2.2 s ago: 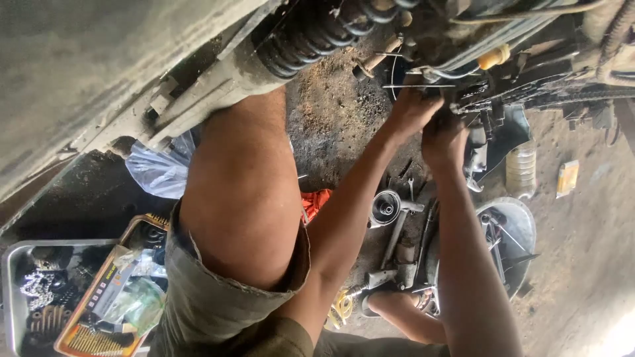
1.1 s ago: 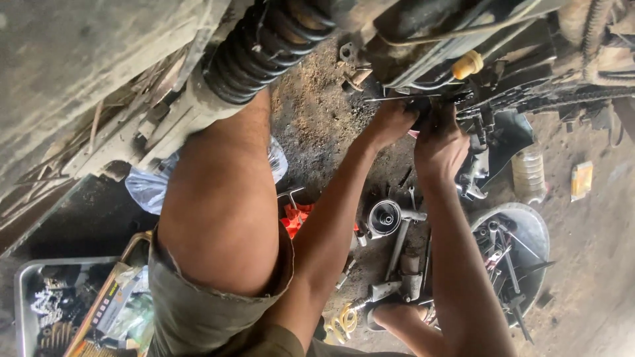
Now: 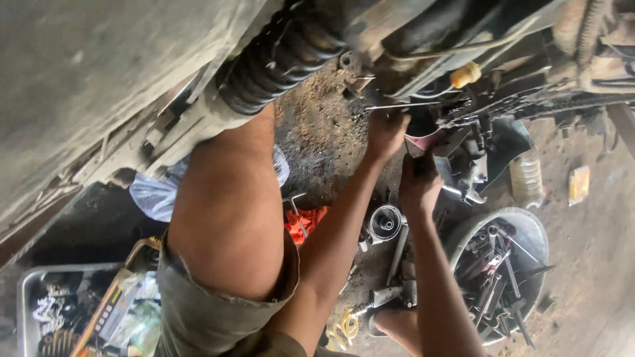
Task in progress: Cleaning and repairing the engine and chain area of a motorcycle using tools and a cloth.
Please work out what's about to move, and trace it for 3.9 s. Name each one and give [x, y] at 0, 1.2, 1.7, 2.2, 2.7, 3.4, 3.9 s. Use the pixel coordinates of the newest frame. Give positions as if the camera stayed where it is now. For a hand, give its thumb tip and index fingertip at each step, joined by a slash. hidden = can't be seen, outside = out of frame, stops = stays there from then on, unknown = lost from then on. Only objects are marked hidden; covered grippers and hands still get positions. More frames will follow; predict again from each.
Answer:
thin metal scraper blade: [409, 149] [467, 119] [477, 99] [479, 99] [477, 106] [480, 88] [485, 89]
left hand: [405, 115]/[406, 119] [437, 115]/[431, 122] [463, 88]/[461, 95] [444, 91]/[447, 77] [456, 115]/[458, 112] [461, 105]/[456, 109] [467, 86]/[447, 73]
right hand: [409, 155]/[416, 158] [462, 132]/[461, 141] [492, 111]/[484, 113] [489, 107]/[482, 108] [479, 134]/[490, 126] [478, 111]/[484, 117] [483, 94]/[482, 98]

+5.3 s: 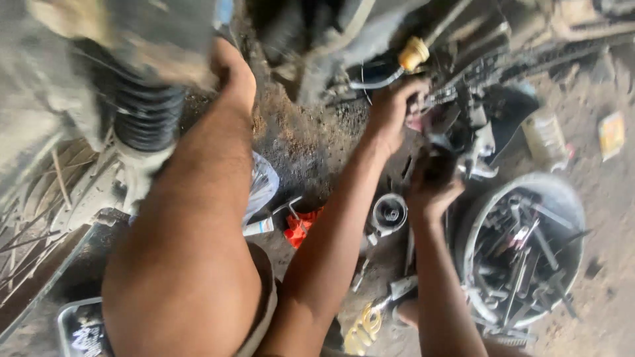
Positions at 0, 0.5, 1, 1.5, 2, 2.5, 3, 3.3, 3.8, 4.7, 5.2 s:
orange-red cloth: [301, 227] [301, 227] [331, 194] [333, 168] [332, 144] [319, 163] stops
metal T-handle socket wrench: [296, 215] [296, 215] [296, 215] [321, 217] [375, 262] [396, 138] [383, 126] [402, 119] [412, 116] [384, 136] [422, 107]
thin metal scraper blade: [427, 141] [376, 193] [374, 206] stops
left hand: [429, 82]/[425, 91] [436, 122]/[419, 112] [388, 217]/[383, 216] [357, 178]/[342, 165] [341, 139]/[334, 146] [404, 113]/[392, 87] [409, 105]/[398, 81] [411, 110]/[390, 70] [420, 119]/[404, 72] [405, 99]/[419, 106] [408, 108]/[413, 99]
right hand: [426, 153]/[431, 155] [380, 222]/[379, 219] [375, 198]/[371, 195] [318, 248]/[322, 231] [387, 257]/[380, 245] [461, 187]/[454, 156] [464, 147]/[455, 129] [480, 148]/[466, 116] [471, 148]/[475, 157] [455, 135]/[456, 120] [505, 173]/[498, 172]

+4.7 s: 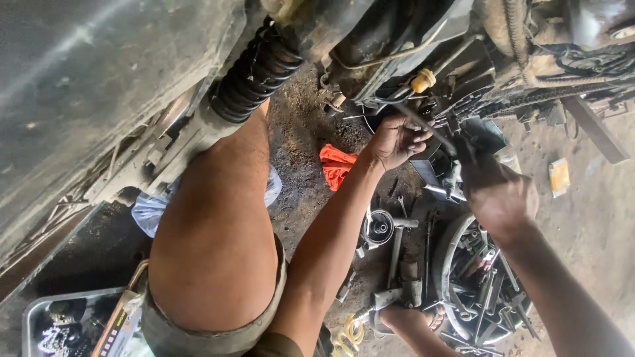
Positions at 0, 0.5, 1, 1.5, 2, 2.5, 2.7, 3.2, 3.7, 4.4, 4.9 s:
metal T-handle socket wrench: [427, 127] [441, 117] [430, 117] [439, 118] [433, 115] [430, 114] [429, 114] [434, 114] [438, 113] [437, 121] [440, 119]
left hand: [416, 116]/[427, 123] [418, 123]/[422, 116] [417, 118]/[424, 117] [416, 120]/[424, 111] [415, 118]/[418, 115] [416, 118]/[417, 117] [415, 113]/[418, 116] stops
right hand: [462, 143]/[462, 132] [492, 183]/[486, 183] [462, 132]/[461, 125] [469, 128]/[469, 122] [465, 135]/[464, 125] [471, 132]/[464, 115] [472, 129]/[462, 114] [466, 126]/[463, 125] [488, 146]/[470, 114] [475, 140]/[467, 126] [494, 155]/[471, 115]

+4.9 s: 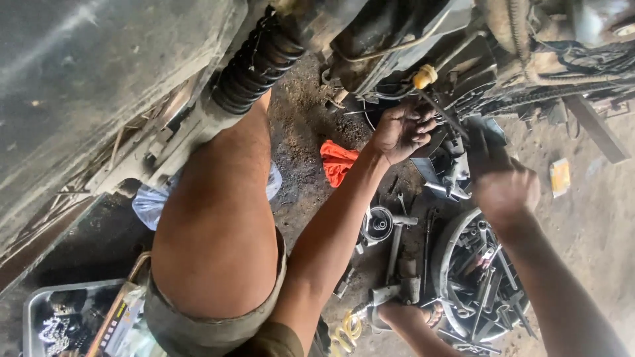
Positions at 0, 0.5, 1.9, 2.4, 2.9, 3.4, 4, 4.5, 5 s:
metal T-handle socket wrench: [443, 115] [440, 119] [444, 119] [445, 117] [442, 144] [399, 257] [368, 268] [343, 291] [343, 291]
left hand: [420, 111]/[422, 109] [420, 116]/[422, 114] [421, 114]/[421, 114] [421, 119]/[425, 112] [421, 103]/[432, 105] [431, 91]/[432, 90] [430, 87]/[434, 93] [373, 110]/[376, 114] [368, 159]/[354, 158]
right hand: [497, 153]/[475, 112] [489, 141]/[471, 125] [491, 146]/[480, 126] [493, 139]/[477, 121] [496, 176]/[474, 160] [401, 265]/[398, 255] [367, 275]/[361, 266] [341, 265]/[341, 265] [363, 207]/[374, 208]

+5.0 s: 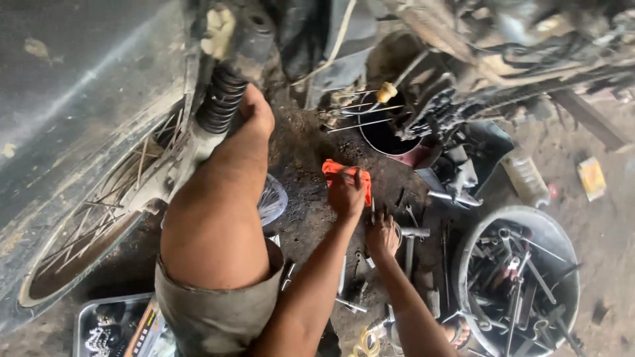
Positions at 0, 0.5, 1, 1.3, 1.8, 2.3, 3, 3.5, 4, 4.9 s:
thin metal scraper blade: [373, 210] [401, 171] [412, 115] [406, 108] [409, 109] [408, 113] [407, 109] [404, 106] [408, 104] [405, 112]
left hand: [360, 170]/[347, 171] [383, 134]/[378, 146] [404, 112]/[404, 114] [403, 108]/[398, 116] [408, 109]/[405, 107] [401, 102]/[397, 106] [406, 98]/[401, 100] [403, 98]/[397, 97] [405, 96]/[397, 91] [398, 114]/[392, 115]
right hand: [365, 218]/[377, 218] [398, 182]/[392, 195] [418, 126]/[422, 124] [416, 118]/[406, 116] [416, 112]/[418, 118] [411, 113]/[415, 125] [400, 115]/[404, 121] [400, 113]/[399, 124] [400, 111]/[402, 123] [410, 117]/[407, 135]

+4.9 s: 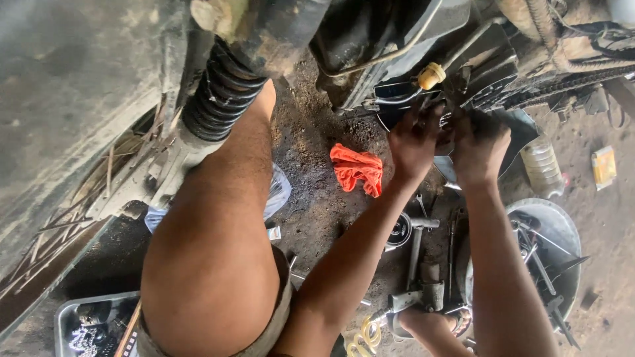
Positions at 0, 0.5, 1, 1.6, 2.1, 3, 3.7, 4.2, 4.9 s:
thin metal scraper blade: [452, 103] [457, 109] [455, 105] [407, 146] [456, 121] [445, 97] [445, 99] [444, 95] [449, 88]
left hand: [444, 106]/[434, 105] [449, 99]/[445, 103] [454, 96]/[446, 105] [393, 131]/[404, 135] [421, 132]/[417, 127] [444, 95]/[448, 101] [445, 99]/[443, 105] [441, 91]/[438, 98] [444, 94]/[446, 96]
right hand: [459, 110]/[451, 133] [462, 108]/[452, 127] [456, 104]/[446, 121] [408, 163]/[417, 174] [449, 133]/[452, 160] [448, 118]/[443, 105] stops

